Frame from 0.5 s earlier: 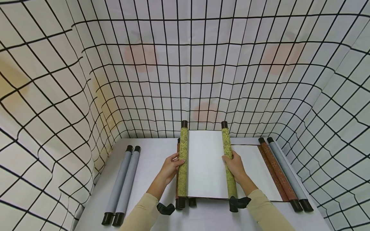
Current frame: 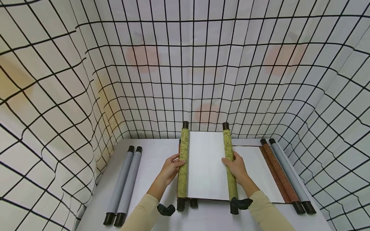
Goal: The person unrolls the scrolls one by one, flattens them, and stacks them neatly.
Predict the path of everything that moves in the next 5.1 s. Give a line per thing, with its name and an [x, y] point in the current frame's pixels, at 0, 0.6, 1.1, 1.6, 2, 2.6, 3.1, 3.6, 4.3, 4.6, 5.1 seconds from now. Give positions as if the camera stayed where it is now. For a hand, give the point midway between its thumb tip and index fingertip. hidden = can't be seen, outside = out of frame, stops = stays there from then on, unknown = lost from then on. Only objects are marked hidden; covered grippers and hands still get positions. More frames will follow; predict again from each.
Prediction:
right hand: [229, 154] [231, 152] [231, 152] [234, 152] [235, 152] [235, 152] [238, 151] [236, 152] [240, 153] stops

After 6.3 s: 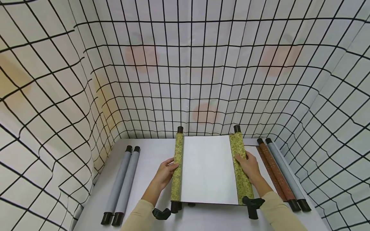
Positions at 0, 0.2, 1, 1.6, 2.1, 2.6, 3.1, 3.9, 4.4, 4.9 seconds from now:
left hand: [180, 160] [179, 160] [183, 161] [176, 160] [179, 161] [174, 160] [175, 159] [172, 156] [169, 157] [168, 155]
right hand: [242, 151] [242, 152] [244, 152] [246, 151] [247, 151] [248, 151] [248, 150] [250, 148] stops

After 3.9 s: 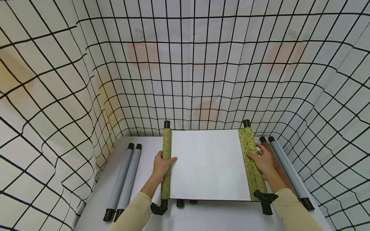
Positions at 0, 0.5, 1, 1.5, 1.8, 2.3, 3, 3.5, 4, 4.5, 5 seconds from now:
left hand: [174, 153] [171, 154] [170, 153] [170, 154] [170, 155] [168, 155] [165, 155] [163, 152] stops
right hand: [253, 146] [255, 146] [256, 146] [255, 147] [255, 147] [257, 148] [259, 148] [260, 149] [262, 149] [264, 150] [268, 151]

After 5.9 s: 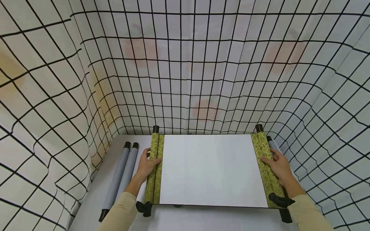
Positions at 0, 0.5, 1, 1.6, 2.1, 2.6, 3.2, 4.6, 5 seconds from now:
green-gold patterned scroll: [211, 168] [214, 165] stops
left hand: [159, 152] [162, 150] [168, 149] [172, 151] [173, 153] [173, 152] [164, 146] [136, 146] [125, 150]
right hand: [268, 151] [269, 150] [268, 150] [266, 153] [265, 156] [263, 155] [258, 149] [212, 142] [191, 145]

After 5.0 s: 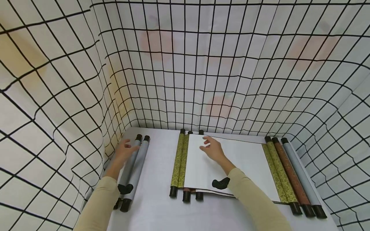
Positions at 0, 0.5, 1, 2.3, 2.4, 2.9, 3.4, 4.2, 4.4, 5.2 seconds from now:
pale blue-gray scroll: [131, 169] [131, 169] [131, 169] [132, 169] [132, 170] [133, 168] [142, 165] [157, 155] [164, 151] [188, 152]
left hand: [137, 143] [126, 148] [126, 159] [133, 168] [133, 168] [136, 166] [144, 163] [158, 154] [164, 151] [188, 151]
right hand: [203, 142] [176, 150] [160, 162] [136, 180] [136, 179] [138, 173] [147, 169] [164, 156] [170, 153] [193, 154]

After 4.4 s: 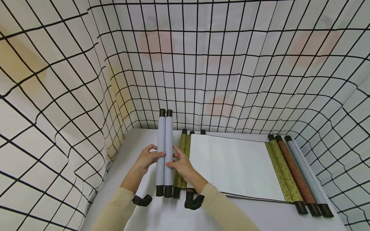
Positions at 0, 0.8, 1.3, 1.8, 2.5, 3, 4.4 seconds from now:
pale blue-gray scroll: [165, 152] [189, 152] [196, 151] [200, 152] [201, 152] [203, 153] [204, 155]
left hand: [165, 151] [189, 151] [195, 150] [197, 151] stops
right hand: [172, 153] [195, 154] [202, 154] [207, 152] [209, 151] stops

